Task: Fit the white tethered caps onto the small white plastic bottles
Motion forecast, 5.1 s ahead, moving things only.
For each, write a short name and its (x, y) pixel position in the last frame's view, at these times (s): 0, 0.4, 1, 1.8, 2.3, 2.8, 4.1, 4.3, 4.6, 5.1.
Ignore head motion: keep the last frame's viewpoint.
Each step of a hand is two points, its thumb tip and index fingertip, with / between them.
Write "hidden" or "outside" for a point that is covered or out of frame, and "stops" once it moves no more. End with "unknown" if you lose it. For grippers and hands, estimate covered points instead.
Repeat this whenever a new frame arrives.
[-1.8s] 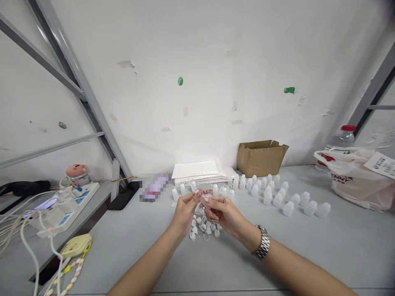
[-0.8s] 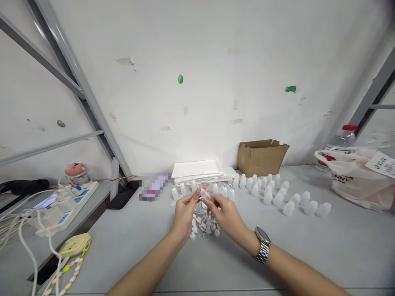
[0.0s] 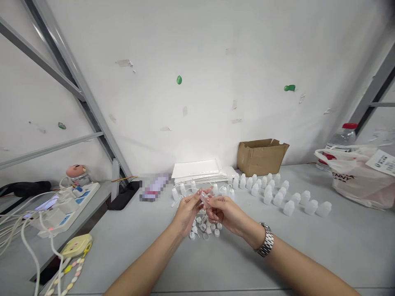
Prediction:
small white plastic bottle: (206, 200) (203, 197) (206, 200) (204, 199) (204, 200) (206, 199) (204, 201) (204, 200) (203, 199) (214, 184)
left hand: (201, 189)/(210, 200) (198, 188)/(205, 187) (203, 191)/(209, 193) (201, 189)/(207, 190) (201, 189)/(206, 191) (202, 191)/(207, 188) (200, 189)/(207, 190) (202, 190)/(208, 189) (196, 186)/(206, 188) (193, 215)/(193, 210)
right hand: (206, 199)/(208, 210) (207, 196)/(205, 205) (207, 196)/(205, 205) (206, 195)/(203, 210) (203, 197)/(208, 214) (206, 197)/(208, 214) (206, 198)/(201, 210) (206, 199)/(201, 209) (207, 199)/(199, 208) (219, 183)/(212, 190)

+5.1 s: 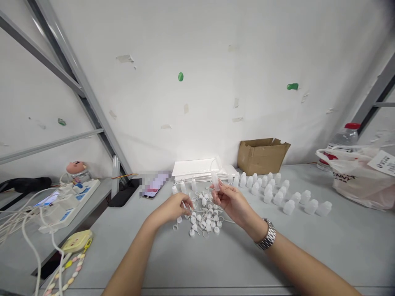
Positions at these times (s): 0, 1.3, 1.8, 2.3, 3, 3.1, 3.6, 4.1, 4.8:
small white plastic bottle: (215, 182) (210, 184) (209, 189) (205, 194) (204, 199) (204, 198) (206, 192) (204, 199) (205, 198)
white tethered cap: hidden (191, 206) (200, 192) (188, 182) (198, 191) (200, 192) (202, 201) (198, 191) (200, 193)
left hand: (193, 213)/(193, 208) (191, 216)/(190, 211) (200, 193)/(203, 191) (187, 181)/(187, 178) (199, 186)/(206, 190) (199, 187)/(207, 190) (200, 187)/(207, 186) (198, 186)/(205, 188) (201, 188)/(206, 195)
right hand: (220, 181)/(213, 188) (214, 186)/(207, 195) (207, 194)/(210, 196) (204, 201)/(207, 200) (206, 200)/(208, 213) (207, 200)/(208, 210) (206, 196)/(203, 201) (209, 198)/(208, 211) (206, 198)/(208, 213)

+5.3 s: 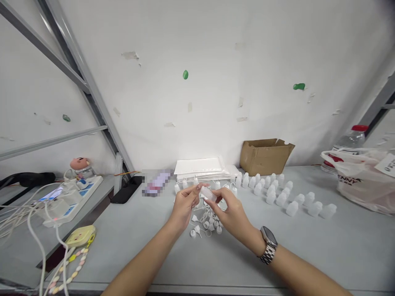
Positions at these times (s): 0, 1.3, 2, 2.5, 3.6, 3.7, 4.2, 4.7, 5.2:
small white plastic bottle: (208, 194) (207, 196) (211, 187) (200, 200) (206, 196) (205, 195) (207, 195) (209, 197) (208, 198)
white tethered cap: (201, 190) (201, 192) (191, 190) (194, 192) (200, 188) (200, 188) (201, 189) (204, 192) (204, 193)
left hand: (200, 184)/(206, 189) (206, 191)/(210, 186) (192, 180)/(198, 177) (197, 187)/(199, 175) (199, 184)/(202, 182) (200, 184)/(202, 182) (201, 185)/(205, 181) (204, 188)/(207, 186) (203, 188)/(205, 187)
right hand: (209, 200)/(209, 198) (206, 200)/(207, 204) (212, 191)/(211, 200) (203, 200)/(204, 212) (210, 192)/(209, 206) (209, 194)/(208, 199) (212, 188)/(208, 206) (212, 190)/(210, 210) (210, 196)/(210, 206)

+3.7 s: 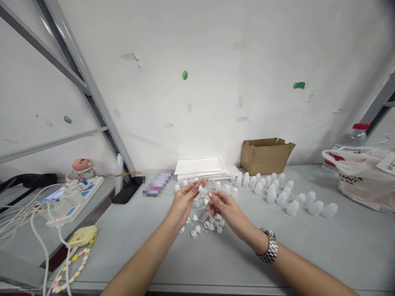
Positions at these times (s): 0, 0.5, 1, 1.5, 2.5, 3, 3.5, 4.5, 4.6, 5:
small white plastic bottle: (206, 195) (207, 194) (209, 196) (208, 198) (211, 193) (212, 189) (211, 186) (207, 192) stops
white tethered cap: (200, 188) (201, 189) (204, 192) (204, 193) (206, 198) (207, 197) (198, 180) (198, 188) stops
left hand: (200, 184)/(203, 182) (201, 185)/(205, 181) (204, 188)/(207, 186) (204, 188)/(206, 187) (206, 193)/(208, 196) (206, 193)/(208, 199) (194, 179)/(195, 178) (192, 180)/(194, 182) (192, 180)/(195, 182) (190, 178)/(193, 179)
right hand: (209, 193)/(208, 199) (212, 188)/(208, 206) (212, 190)/(210, 210) (210, 195)/(210, 206) (214, 188)/(217, 201) (216, 185)/(219, 197) (218, 185)/(217, 198) (213, 195)/(212, 198) stops

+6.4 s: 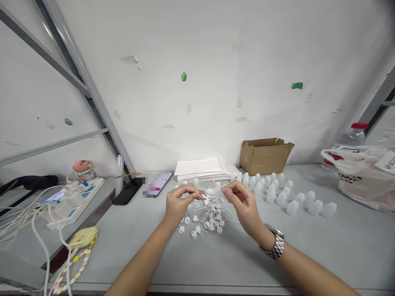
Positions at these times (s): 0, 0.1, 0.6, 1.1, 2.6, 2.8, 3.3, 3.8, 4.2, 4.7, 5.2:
white tethered cap: (206, 201) (206, 201) (206, 201) (206, 198) (206, 197) (205, 196) (206, 194) (206, 196) (206, 188) (205, 190) (215, 183)
left hand: (201, 193)/(201, 197) (201, 194)/(202, 198) (202, 194)/(203, 199) (203, 195)/(204, 199) (203, 197)/(206, 198) (203, 195)/(205, 198) (203, 194)/(206, 195) (203, 196)/(207, 198) (204, 191)/(203, 189) (201, 188)/(203, 193) (199, 187)/(201, 187)
right hand: (224, 188)/(225, 196) (224, 189)/(225, 196) (223, 191)/(223, 197) (225, 191)/(225, 198) (220, 194)/(222, 200) (219, 193)/(221, 199) (221, 186)/(225, 195) (217, 193)/(220, 200) (223, 181)/(229, 195) (220, 184)/(223, 197) (216, 195)/(220, 196)

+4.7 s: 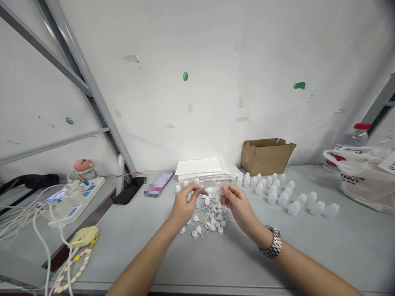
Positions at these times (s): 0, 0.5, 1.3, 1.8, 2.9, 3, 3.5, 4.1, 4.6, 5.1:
small white plastic bottle: (214, 192) (219, 188) (243, 196) stops
white tethered cap: (206, 191) (216, 183) (243, 190) stops
left hand: (202, 188)/(204, 193) (200, 188)/(202, 187) (199, 194)/(201, 195) (205, 202)/(204, 206) (209, 208)/(209, 208) (208, 207)/(209, 208) (202, 192)/(205, 190) (203, 189)/(205, 186) (206, 190)/(210, 188) (205, 188)/(210, 190)
right hand: (221, 185)/(225, 198) (217, 195)/(221, 196) (252, 196)/(254, 192) (258, 189)/(260, 186) (211, 193)/(211, 191) (211, 194)/(209, 192) (214, 193)/(213, 196) (210, 200)/(211, 201) (209, 200)/(209, 202) (211, 199)/(213, 199)

